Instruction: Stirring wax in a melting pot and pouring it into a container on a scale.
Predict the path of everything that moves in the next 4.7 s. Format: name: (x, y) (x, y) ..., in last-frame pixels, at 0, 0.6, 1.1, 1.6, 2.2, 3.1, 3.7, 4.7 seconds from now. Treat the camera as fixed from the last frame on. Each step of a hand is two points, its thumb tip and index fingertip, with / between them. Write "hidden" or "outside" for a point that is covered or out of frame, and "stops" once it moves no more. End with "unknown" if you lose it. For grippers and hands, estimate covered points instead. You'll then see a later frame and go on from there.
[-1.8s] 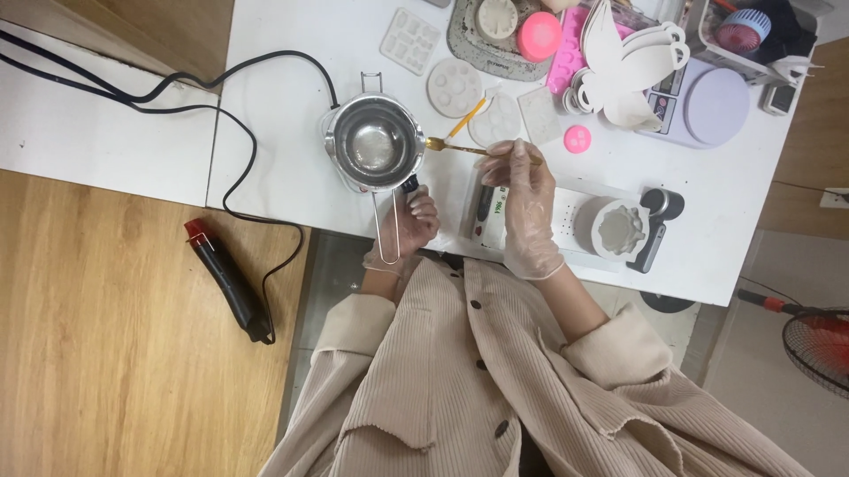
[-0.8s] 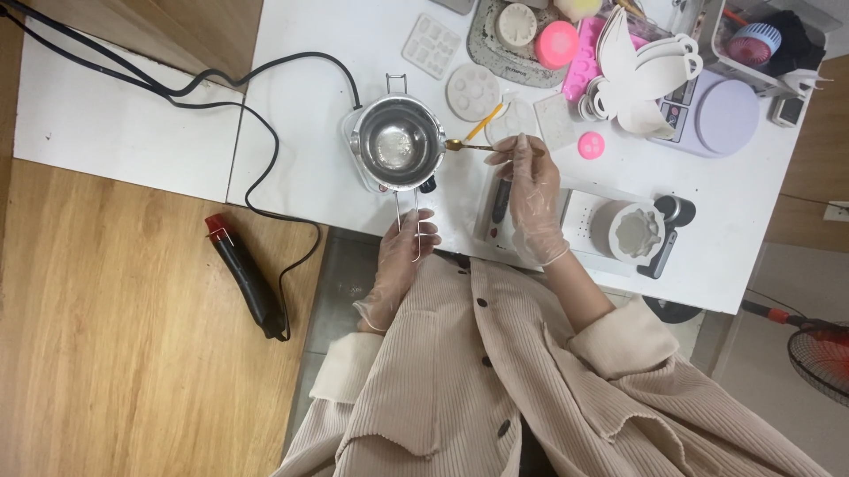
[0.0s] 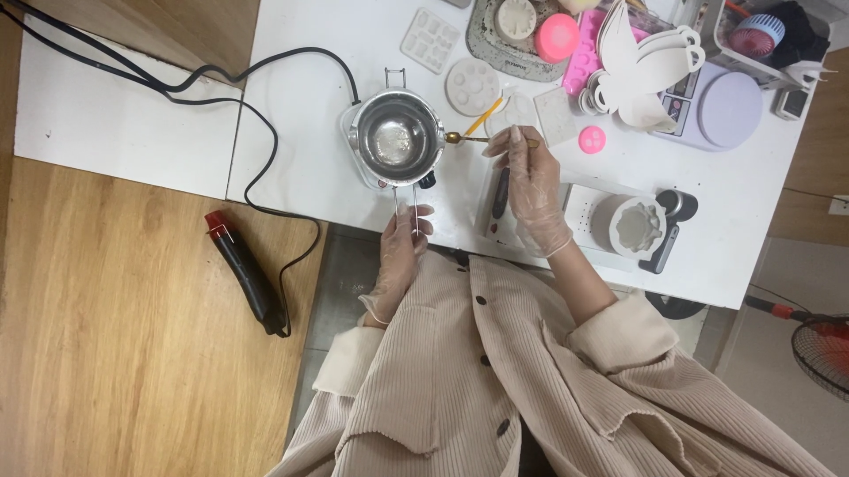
small gold spoon: (480, 139) (476, 141) (476, 137) (478, 143) (479, 135) (463, 138) (446, 121) (428, 118)
right hand: (516, 132)/(498, 140) (512, 130)/(494, 144) (505, 132)/(491, 142) (508, 134)/(494, 144) (512, 129)/(497, 138) (489, 129)/(475, 140) (469, 130)/(462, 125) (446, 125)/(433, 111)

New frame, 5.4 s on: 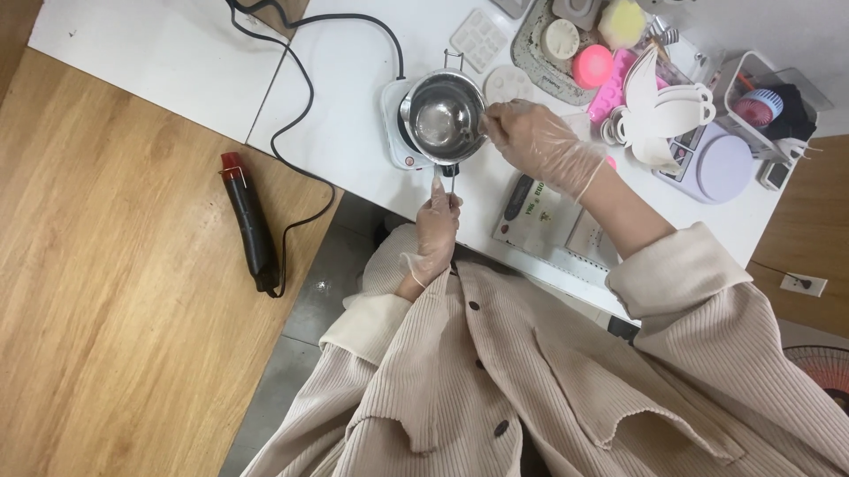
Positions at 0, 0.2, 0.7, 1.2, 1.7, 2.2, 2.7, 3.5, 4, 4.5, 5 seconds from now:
small gold spoon: (482, 125) (482, 124) (469, 112) (459, 137) (461, 131) (465, 126) (470, 123) (493, 105) (483, 109) (480, 121) (482, 120)
right hand: (485, 121)/(491, 119) (484, 116)/(489, 120) (481, 119)/(472, 109) (474, 156)/(461, 137) (478, 145)/(467, 131) (477, 142)/(471, 130) (484, 137)/(479, 128) (506, 110)/(496, 101) (496, 124)/(491, 111) (486, 122)/(494, 116) (492, 106)/(490, 107)

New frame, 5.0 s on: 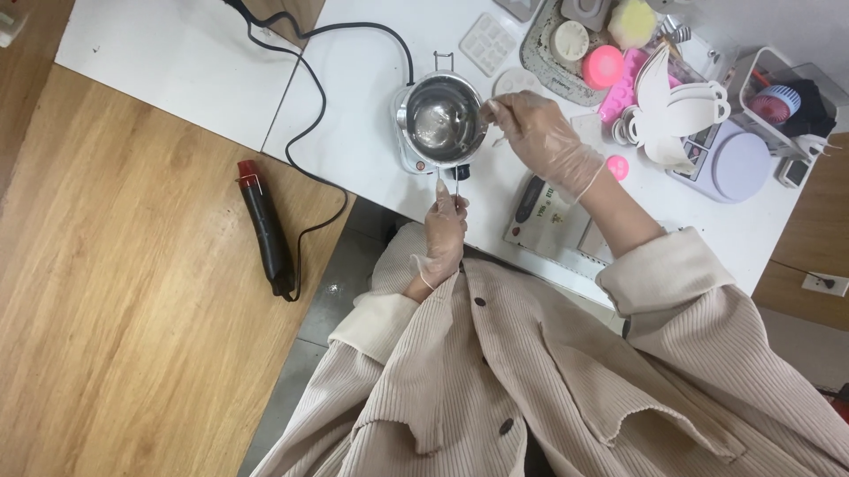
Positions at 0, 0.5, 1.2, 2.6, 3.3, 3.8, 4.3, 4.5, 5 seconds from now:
small gold spoon: (482, 123) (472, 131) (464, 115) (464, 98) (454, 117) (443, 130) (429, 134) (426, 132) (419, 121)
left hand: (441, 184)/(464, 207) (439, 184)/(465, 208) (437, 184)/(464, 207) (443, 166)/(469, 188) (453, 179)/(478, 198) (480, 175)/(483, 165) (479, 183)/(489, 180) (476, 188)/(490, 187) (468, 199)/(484, 200)
right hand: (491, 110)/(490, 110) (473, 128)/(482, 120) (460, 102)/(475, 110) (470, 91)/(480, 99) (464, 107)/(465, 124) (454, 119)/(452, 142) (438, 132)/(437, 148) (435, 128)/(433, 145) (429, 103)/(425, 122)

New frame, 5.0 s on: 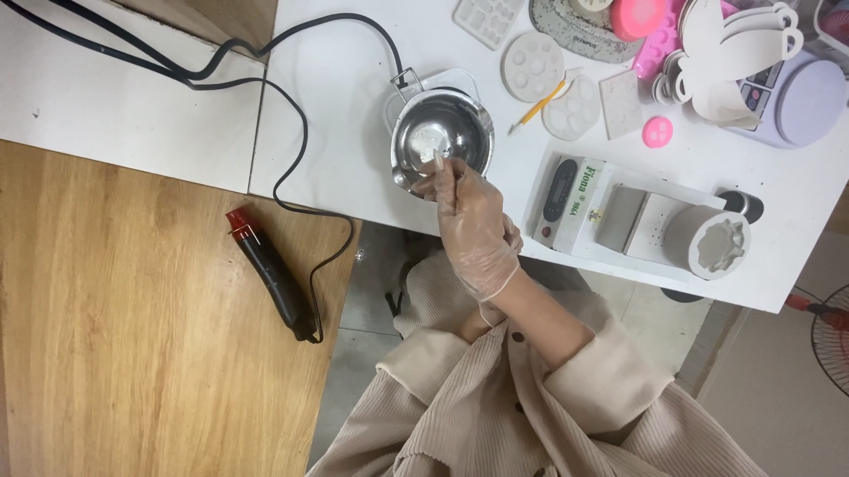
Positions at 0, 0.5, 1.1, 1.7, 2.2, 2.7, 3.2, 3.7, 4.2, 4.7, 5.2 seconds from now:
steel melting pot with wire handle: (442, 143) (445, 135) (463, 116) (473, 113) (471, 112) (467, 108) (463, 108) (468, 108) stops
small gold spoon: (423, 182) (457, 139) (511, 109) (512, 96) (513, 107) (517, 118) (505, 144) (508, 113) (505, 104) (509, 100) (507, 90)
left hand: (485, 230)/(503, 226) (484, 211)/(507, 211) (469, 195)/(500, 212) (493, 194)/(502, 215) (490, 194)/(500, 214) (486, 191)/(498, 210) (488, 190)/(500, 210) (491, 190)/(503, 208) (494, 190)/(504, 204) (499, 188)/(508, 202) (499, 187)/(510, 208)
right hand: (433, 164)/(429, 174) (482, 108)/(466, 127) (542, 109)/(530, 95) (537, 108)/(528, 87) (529, 113)/(534, 90) (531, 112)/(551, 99) (519, 116)/(523, 126) (519, 119)/(529, 96) (525, 96)/(525, 85) (532, 108)/(527, 86) (534, 99)/(530, 77)

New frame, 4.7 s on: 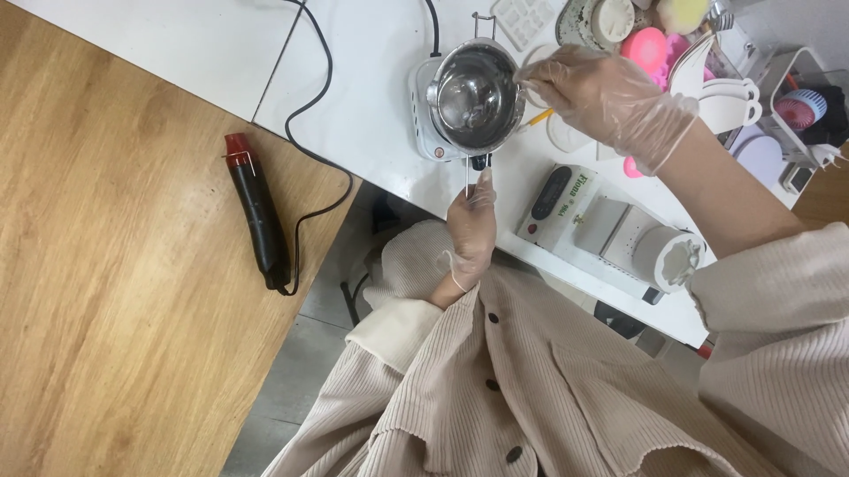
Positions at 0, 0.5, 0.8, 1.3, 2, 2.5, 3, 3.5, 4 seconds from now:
small gold spoon: (515, 83) (514, 76) (524, 97) (516, 107) (506, 120) (503, 127) (502, 117) (509, 110) (501, 132)
right hand: (533, 93)/(531, 75) (536, 86)/(534, 68) (537, 100)/(543, 90) (534, 99)/(541, 94) (519, 97)/(520, 109) (516, 103)/(518, 115) (508, 84)/(511, 105) (514, 79)/(518, 96) (509, 115)/(508, 131)

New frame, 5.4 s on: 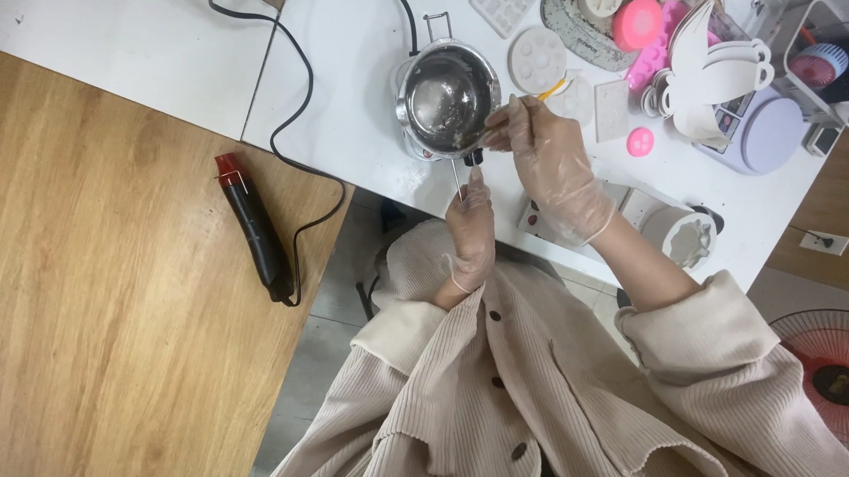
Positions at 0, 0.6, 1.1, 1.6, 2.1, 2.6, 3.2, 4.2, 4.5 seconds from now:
steel melting pot with wire handle: (450, 98) (452, 98) (457, 97) (460, 104) (467, 110) (477, 120) (481, 125) (469, 110) (464, 107)
small gold spoon: (486, 134) (487, 138) (490, 142) (502, 84) (497, 71) (506, 80) (504, 110) (516, 105) (504, 92)
left hand: (476, 173)/(489, 190) (478, 173)/(490, 189) (479, 172)/(492, 192) (481, 175)/(492, 197) (487, 179)/(498, 201) (467, 191)/(493, 214) (461, 185)/(482, 221) (474, 189)/(477, 217) (467, 194)/(474, 209)
right hand: (511, 105)/(500, 124) (503, 118)/(502, 130) (512, 126)/(506, 137) (523, 67)/(519, 80) (520, 36)/(515, 56) (520, 45)/(515, 58) (513, 88)/(504, 95) (527, 68)/(537, 77) (517, 61)/(525, 69)

